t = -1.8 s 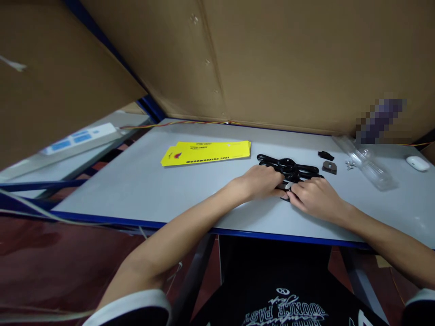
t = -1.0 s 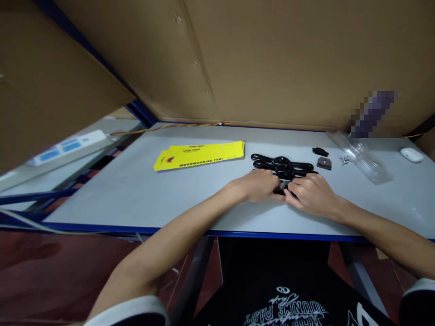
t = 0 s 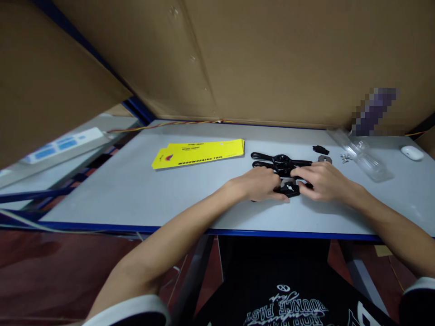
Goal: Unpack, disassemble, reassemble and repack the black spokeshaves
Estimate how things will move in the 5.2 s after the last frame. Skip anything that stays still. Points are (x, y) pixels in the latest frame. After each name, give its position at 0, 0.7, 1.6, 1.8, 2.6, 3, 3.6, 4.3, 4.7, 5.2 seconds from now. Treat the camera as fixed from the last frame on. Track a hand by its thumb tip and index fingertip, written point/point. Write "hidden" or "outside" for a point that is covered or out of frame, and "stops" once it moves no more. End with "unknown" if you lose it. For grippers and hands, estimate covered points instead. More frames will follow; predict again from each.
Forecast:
black spokeshave: (288, 189) (285, 195) (288, 204) (289, 205) (270, 142) (266, 142) stops
black cap iron: hidden hidden hidden hidden hidden hidden hidden hidden (314, 147) (310, 156)
left hand: (287, 201)/(269, 196) (280, 207)/(265, 196) (284, 212)/(275, 201) (285, 213)/(275, 201) (270, 148)/(258, 148) (257, 146)/(259, 136) (264, 152)/(264, 150) (272, 157)/(271, 155) (277, 166)/(278, 161) (291, 184)/(296, 181)
right hand: (299, 182)/(293, 182) (293, 194)/(280, 191) (288, 209)/(293, 201) (289, 211)/(294, 203) (317, 141)/(318, 144) (325, 145)/(324, 147) (325, 149)/(321, 146) (318, 150)/(313, 147) (316, 148)/(313, 147) (316, 142)/(315, 142)

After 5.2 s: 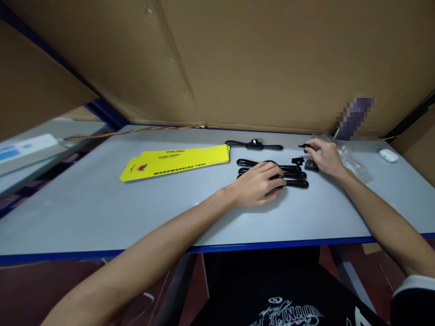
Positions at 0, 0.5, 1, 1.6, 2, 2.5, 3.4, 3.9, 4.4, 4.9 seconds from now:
grey slotted steel blade: (311, 165) (311, 165) (311, 165) (311, 163) (299, 165) (275, 176) (277, 181) (273, 180) (276, 179) (278, 180)
left hand: (279, 190)/(284, 186) (274, 182)/(277, 181) (272, 181)/(274, 182) (272, 182)/(274, 183) (270, 189)/(273, 180) (269, 188)/(262, 180) (273, 191)/(273, 176) (274, 190)/(273, 177) (274, 185)/(272, 179) (271, 184)/(274, 176)
right hand: (303, 147)/(302, 147) (312, 157)/(310, 157) (318, 160)/(311, 159) (310, 168)/(313, 162) (298, 172)/(297, 162) (276, 183)/(274, 169) (286, 181)/(291, 181) (281, 180)/(282, 185) (279, 182)/(276, 181) (335, 157)/(325, 154)

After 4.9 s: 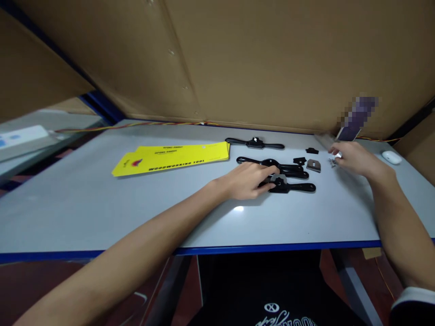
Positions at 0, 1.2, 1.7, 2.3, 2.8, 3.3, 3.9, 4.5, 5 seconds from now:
small silver screw: (334, 160) (317, 157) (279, 182) stops
right hand: (338, 158)/(327, 155) (315, 153)/(305, 152) (283, 180)/(277, 186) (284, 179)/(278, 186) (284, 183)/(277, 188) (281, 185)/(272, 186) (282, 182)/(276, 185) (280, 182)/(271, 183) (279, 184)/(279, 185)

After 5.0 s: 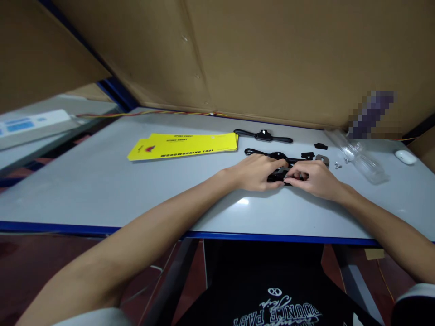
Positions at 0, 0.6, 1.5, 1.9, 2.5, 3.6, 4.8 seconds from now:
right hand: (286, 178)/(285, 179) (293, 183)/(285, 187) (291, 180)/(279, 179) (291, 176)/(286, 178) (291, 180)/(293, 175) (294, 175)/(287, 176) (296, 178)/(282, 177)

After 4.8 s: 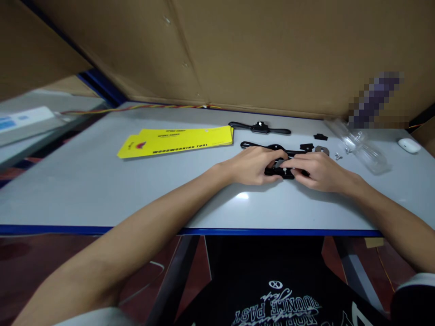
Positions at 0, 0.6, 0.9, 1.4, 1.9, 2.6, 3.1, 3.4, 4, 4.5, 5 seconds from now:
right hand: (294, 171)/(280, 171) (292, 174)/(288, 179) (292, 173)/(279, 173) (294, 170)/(286, 171) (290, 176)/(282, 178) (293, 171)/(279, 171) (287, 171)/(280, 167) (283, 169)/(286, 169) (282, 167)/(288, 170) (283, 169)/(291, 172) (284, 170)/(290, 175)

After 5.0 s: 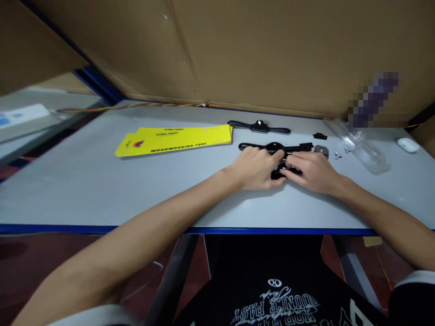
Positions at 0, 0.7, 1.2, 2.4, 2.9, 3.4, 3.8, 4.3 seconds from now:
black spokeshave: (283, 170) (283, 171) (282, 172) (281, 172) (281, 172) (280, 175) (276, 163) (259, 138)
left hand: (284, 177)/(276, 163) (283, 179)/(275, 167) (282, 179)/(275, 169) (282, 180)/(275, 172) (282, 180)/(275, 172) (286, 184)/(275, 169) (270, 167)/(268, 163) (254, 138)/(250, 138)
right hand: (283, 169)/(290, 174) (283, 171)/(290, 176) (283, 173)/(292, 181) (283, 174)/(291, 182) (283, 175)/(290, 184) (281, 174)/(292, 182) (303, 142)/(315, 157) (326, 132)/(324, 134)

